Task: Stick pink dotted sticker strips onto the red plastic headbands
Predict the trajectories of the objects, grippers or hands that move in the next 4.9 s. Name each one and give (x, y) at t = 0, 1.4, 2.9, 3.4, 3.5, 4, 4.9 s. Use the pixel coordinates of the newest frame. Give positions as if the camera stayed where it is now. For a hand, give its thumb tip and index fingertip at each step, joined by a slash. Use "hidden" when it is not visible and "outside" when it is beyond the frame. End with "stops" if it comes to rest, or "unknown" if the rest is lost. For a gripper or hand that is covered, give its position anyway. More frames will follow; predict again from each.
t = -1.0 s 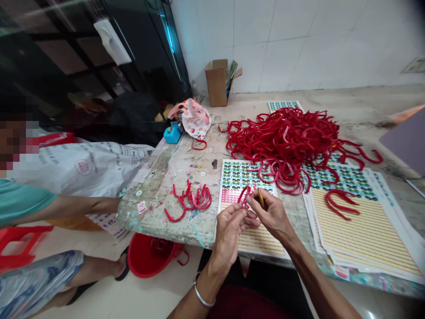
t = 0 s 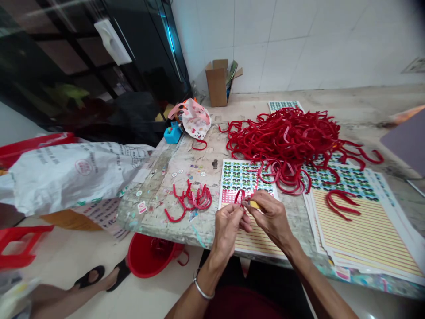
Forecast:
red plastic headband: (240, 196) (246, 198) (249, 207) (241, 206) (244, 205) (246, 212) (248, 215)
yellow craft knife: (253, 204) (268, 199) (265, 210) (262, 208) (261, 210) (258, 221) (258, 221)
pink dotted sticker strip: (257, 180) (261, 176) (253, 184) (245, 203) (246, 202) (251, 211) (258, 198)
left hand: (245, 207)/(247, 214) (250, 213)/(250, 219) (255, 214)/(259, 219) (244, 217)/(249, 220) (245, 217)/(251, 221) (248, 227)/(253, 234) (250, 235)/(254, 242)
right hand: (249, 204)/(248, 208) (256, 194)/(257, 197) (253, 204)/(252, 206) (260, 207)/(262, 197) (258, 210)/(257, 204) (258, 201)/(251, 208) (256, 203)/(257, 208)

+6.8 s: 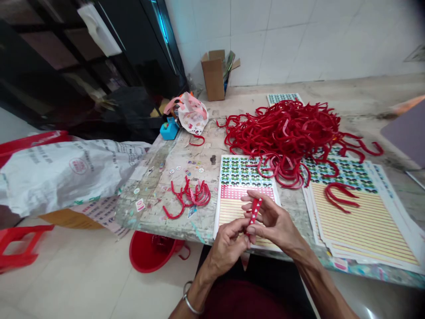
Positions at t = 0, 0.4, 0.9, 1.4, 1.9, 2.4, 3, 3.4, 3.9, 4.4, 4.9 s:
red plastic headband: (254, 212) (253, 213) (251, 220) (222, 192) (185, 177) hidden hidden hidden hidden hidden hidden
red plastic headband: hidden hidden hidden hidden (280, 166) (272, 180) (237, 180) (215, 178) stops
yellow craft knife: (257, 216) (257, 216) (257, 216) (257, 216) (257, 216) (257, 216) (257, 216) (254, 195) hidden hidden hidden
pink dotted sticker strip: (254, 212) (254, 212) (252, 221) (222, 192) hidden hidden hidden hidden hidden hidden hidden
left hand: (249, 238)/(259, 231) (248, 239)/(259, 233) (246, 238)/(256, 235) (222, 206)/(228, 201) (192, 188)/(195, 178) (240, 199)/(244, 194) (236, 201)/(239, 203) (217, 196)/(219, 196) stops
right hand: (250, 228)/(251, 193) (252, 225)/(250, 198) (255, 209)/(249, 200) (262, 201)/(256, 193) (276, 179)/(270, 176) (278, 173)/(273, 177) (259, 196)/(260, 199) (254, 199)/(252, 201) (227, 192)/(228, 194) stops

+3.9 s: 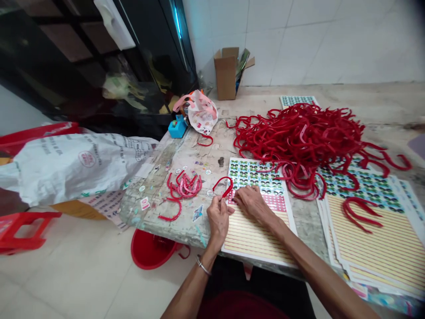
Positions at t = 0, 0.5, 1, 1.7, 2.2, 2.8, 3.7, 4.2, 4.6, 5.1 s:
red plastic headband: (226, 182) (226, 181) (227, 181) (229, 184) (243, 182) (235, 184) (242, 174) (253, 184) (252, 194) (253, 206)
yellow craft knife: hidden hidden hidden (270, 181) (260, 192) (255, 191) hidden hidden (270, 224) (270, 224)
pink dotted sticker strip: hidden hidden (251, 206) (256, 201) (253, 202) (249, 203) (256, 205) (260, 207) (284, 200) (267, 200)
left hand: (225, 198)/(228, 199) (225, 198)/(227, 200) (225, 199)/(228, 199) (228, 198)/(230, 198) (241, 194)/(244, 196) (236, 196)/(237, 198) (241, 190)/(240, 190) (251, 202)/(256, 205) (249, 209)/(254, 210) (256, 216)/(259, 216)
right hand: (236, 198)/(237, 200) (235, 198)/(237, 201) (233, 200)/(235, 202) (262, 181)/(266, 182) (256, 195)/(256, 197) (257, 192)/(255, 192) (253, 220)/(249, 223) (269, 206)/(261, 205) (274, 202)/(271, 202) (260, 204)/(258, 206)

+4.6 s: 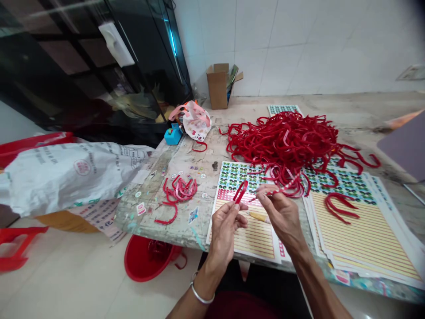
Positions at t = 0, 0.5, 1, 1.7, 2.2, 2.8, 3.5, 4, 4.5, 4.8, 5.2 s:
red plastic headband: (241, 191) (243, 203) (242, 204) (243, 208) (244, 209) (243, 202) (242, 203) (243, 203) (246, 216) (248, 209) (245, 210)
pink dotted sticker strip: (267, 194) (254, 196) (254, 195) (257, 192) (257, 193) (265, 196) (262, 210) (258, 192) (262, 212) (259, 194) (257, 194)
left hand: (239, 204)/(243, 206) (245, 211)/(248, 211) (244, 211)/(248, 211) (245, 211)/(247, 213) (244, 209)/(247, 213) (244, 210)/(248, 218) (242, 212)/(247, 219) (243, 216)/(248, 223) (249, 214)/(255, 217) (249, 217)/(254, 222) (247, 217)/(249, 226)
right hand: (259, 196)/(257, 197) (248, 200)/(247, 202) (247, 200)/(244, 200) (246, 201)/(245, 202) (246, 202)/(244, 203) (251, 198)/(245, 198) (250, 199)/(243, 196) (250, 197)/(246, 193) (250, 207)/(245, 202) (251, 202)/(245, 199) (248, 204)/(243, 201)

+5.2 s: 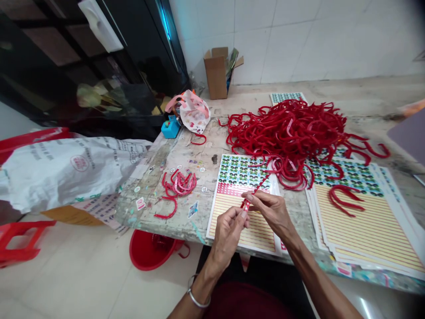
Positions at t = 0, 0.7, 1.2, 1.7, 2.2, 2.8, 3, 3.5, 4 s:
red plastic headband: (245, 205) (245, 199) (244, 200) (244, 201) (248, 214) (244, 213) (246, 213) (246, 212) (250, 200)
pink dotted sticker strip: (258, 188) (255, 199) (251, 199) (250, 201) (254, 199) (257, 197) (250, 211) (259, 200) (256, 191)
left hand: (247, 212)/(250, 222) (252, 214)/(256, 220) (248, 216)/(253, 226) (248, 216)/(254, 226) (249, 216)/(254, 217) (252, 217)/(254, 212) (253, 214)/(256, 211) (253, 214)/(255, 212) (249, 216)/(254, 221)
right hand: (249, 198)/(243, 196) (258, 201)/(250, 195) (254, 199)/(247, 200) (254, 199)/(247, 197) (249, 207)/(242, 205) (251, 207)/(244, 202) (254, 211)/(247, 205) (253, 204)/(246, 199) (251, 206)/(257, 182)

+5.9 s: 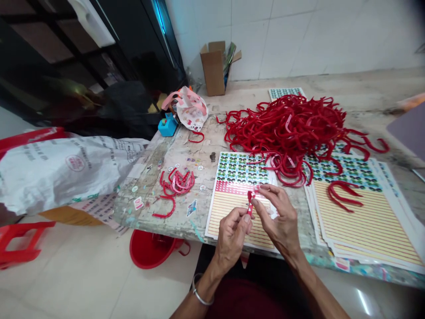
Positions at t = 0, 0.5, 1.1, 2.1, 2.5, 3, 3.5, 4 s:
red plastic headband: (250, 198) (252, 201) (248, 208) (179, 177) hidden hidden hidden hidden
red plastic headband: hidden hidden hidden (276, 161) (248, 188) (249, 206) (256, 213) (219, 182)
pink dotted sticker strip: (254, 195) (254, 202) (251, 206) hidden hidden hidden hidden hidden
left hand: (249, 216)/(255, 220) (254, 223)/(261, 217) (249, 226)/(255, 223) (192, 192)/(193, 187) (231, 198)/(239, 189) (228, 207)/(236, 206) (236, 222)/(243, 227) (218, 198)/(221, 195)
right hand: (258, 200)/(259, 191) (251, 218)/(253, 188) (248, 214)/(249, 194) (276, 166)/(272, 166) (263, 186)/(252, 185) (249, 196)/(241, 198) (248, 191)/(242, 195) (260, 211)/(262, 214)

